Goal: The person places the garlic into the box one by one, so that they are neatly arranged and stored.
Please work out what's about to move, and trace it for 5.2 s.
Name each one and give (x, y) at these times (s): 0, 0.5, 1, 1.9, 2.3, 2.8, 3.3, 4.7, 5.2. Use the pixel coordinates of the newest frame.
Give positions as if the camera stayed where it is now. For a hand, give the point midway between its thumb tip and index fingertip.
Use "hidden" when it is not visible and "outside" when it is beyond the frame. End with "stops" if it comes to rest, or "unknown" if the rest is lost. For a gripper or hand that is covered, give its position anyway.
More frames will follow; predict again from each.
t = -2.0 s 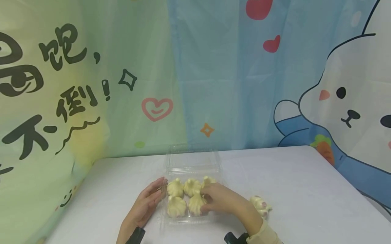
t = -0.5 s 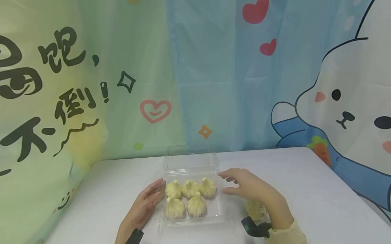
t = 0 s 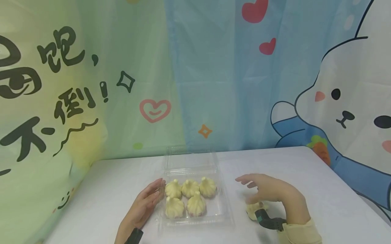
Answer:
white garlic bulb: (255, 209) (254, 207) (254, 203) (249, 195) (249, 194) (248, 191) (244, 187) (243, 182) (243, 180)
right hand: (244, 190) (250, 198) (251, 198) (246, 188) (247, 191) (245, 187) (243, 180) (245, 179) (246, 178)

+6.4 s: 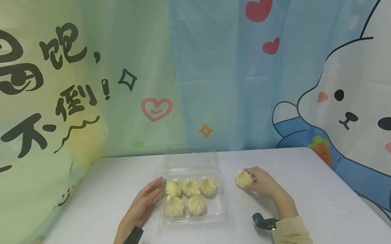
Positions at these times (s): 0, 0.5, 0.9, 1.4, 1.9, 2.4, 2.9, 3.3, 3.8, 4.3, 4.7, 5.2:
white garlic bulb: (244, 179) (242, 176) (239, 173) (235, 172) (229, 174) (221, 180) (215, 185) (214, 191) (212, 195) (212, 198) (212, 200) (211, 203)
right hand: (248, 177) (246, 173) (244, 170) (240, 169) (234, 171) (226, 177) (221, 182) (220, 187) (217, 191) (217, 193) (218, 196) (219, 198)

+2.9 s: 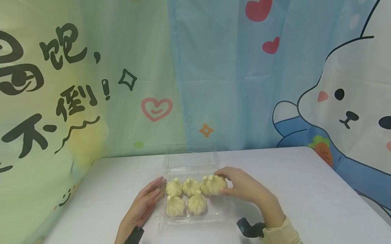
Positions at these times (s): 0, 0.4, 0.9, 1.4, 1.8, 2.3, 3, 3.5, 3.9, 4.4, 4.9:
white garlic bulb: (216, 185) (214, 191) (213, 194) (212, 197) (213, 200) (212, 202) stops
right hand: (222, 181) (220, 187) (218, 191) (218, 193) (219, 196) (219, 198) (220, 199) (221, 199) (219, 188) (229, 163) (226, 165)

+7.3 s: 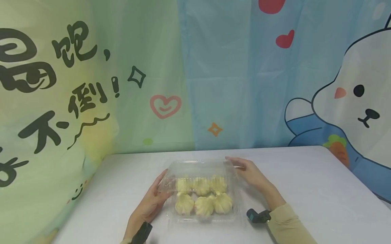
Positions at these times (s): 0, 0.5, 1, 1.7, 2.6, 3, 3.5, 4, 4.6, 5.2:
left hand: (175, 179) (174, 177) (176, 182) (173, 193) (176, 193) (177, 192) stops
right hand: (232, 162) (233, 166) (234, 172) (237, 182) (238, 187) stops

